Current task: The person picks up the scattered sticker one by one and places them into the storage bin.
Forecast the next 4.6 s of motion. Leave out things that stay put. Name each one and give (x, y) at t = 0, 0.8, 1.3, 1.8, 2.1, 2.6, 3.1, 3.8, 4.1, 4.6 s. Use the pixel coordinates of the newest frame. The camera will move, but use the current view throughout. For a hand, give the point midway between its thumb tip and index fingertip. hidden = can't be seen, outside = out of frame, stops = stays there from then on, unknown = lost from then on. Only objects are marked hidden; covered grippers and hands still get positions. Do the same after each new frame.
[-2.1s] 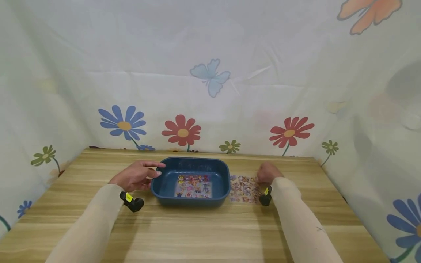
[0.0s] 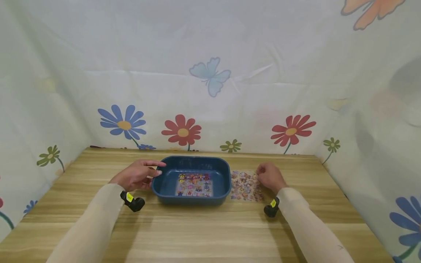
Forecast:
clear cartoon sticker sheet: (247, 186) (248, 184) (248, 182) (251, 179) (255, 176) (252, 176) (241, 176) (230, 175) (226, 174) (220, 174)
right hand: (253, 175) (254, 169) (257, 169) (258, 165) (260, 162) (257, 161) (248, 161) (236, 160) (233, 160) (227, 159)

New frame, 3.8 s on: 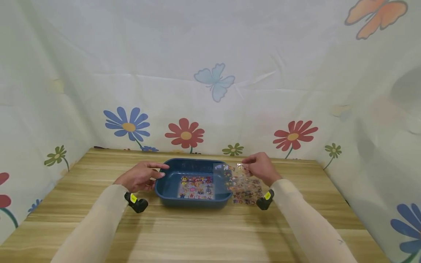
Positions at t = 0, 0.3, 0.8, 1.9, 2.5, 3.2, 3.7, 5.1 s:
clear cartoon sticker sheet: (232, 178) (228, 177) (222, 177) (211, 177) (202, 179) (197, 182) (197, 184) (196, 186)
right hand: (239, 163) (235, 163) (229, 162) (219, 161) (211, 161) (204, 165) (204, 167) (207, 171)

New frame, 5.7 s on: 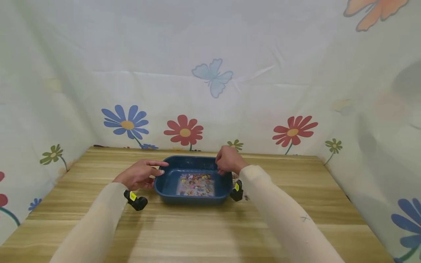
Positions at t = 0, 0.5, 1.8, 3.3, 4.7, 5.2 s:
clear cartoon sticker sheet: (245, 187) (245, 187) (248, 184) (254, 187) (256, 181) (254, 179)
right hand: (212, 163) (224, 160) (251, 176) (254, 168) (257, 161) (256, 160)

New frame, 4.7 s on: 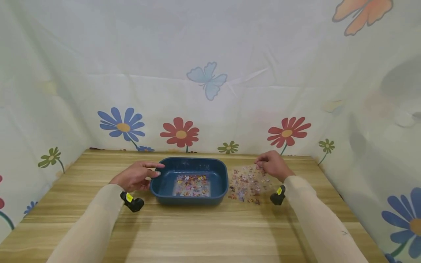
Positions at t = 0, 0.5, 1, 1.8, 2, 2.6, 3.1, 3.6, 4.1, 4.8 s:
clear cartoon sticker sheet: (251, 181) (249, 179) (245, 179) (236, 178) (233, 177) (226, 177) (218, 175) (212, 176) (206, 177) (196, 180)
right hand: (252, 161) (251, 160) (248, 160) (239, 159) (236, 159) (229, 159) (224, 160) (218, 161) (211, 162) (202, 164)

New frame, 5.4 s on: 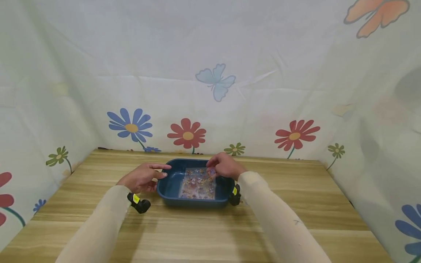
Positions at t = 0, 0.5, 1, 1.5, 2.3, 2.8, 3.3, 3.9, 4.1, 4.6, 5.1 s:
right hand: (206, 168) (207, 169) (205, 168) (206, 168) (210, 167) (218, 163) (232, 164) (255, 174) (259, 180) (256, 179) (256, 174)

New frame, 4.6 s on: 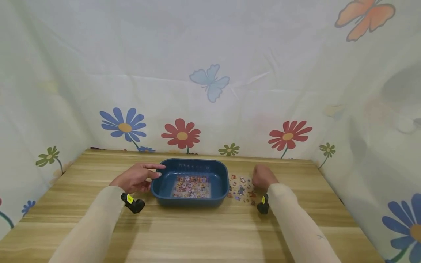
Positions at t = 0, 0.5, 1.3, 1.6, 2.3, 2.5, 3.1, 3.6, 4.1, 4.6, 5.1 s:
clear cartoon sticker sheet: (243, 189) (245, 187) (250, 182) (251, 181) (249, 179) (247, 179) (237, 180) (229, 179) (221, 178) (214, 177) (208, 177)
right hand: (250, 179) (250, 174) (253, 170) (254, 167) (251, 165) (249, 164) (241, 163) (233, 162) (227, 162) (221, 161) (215, 161)

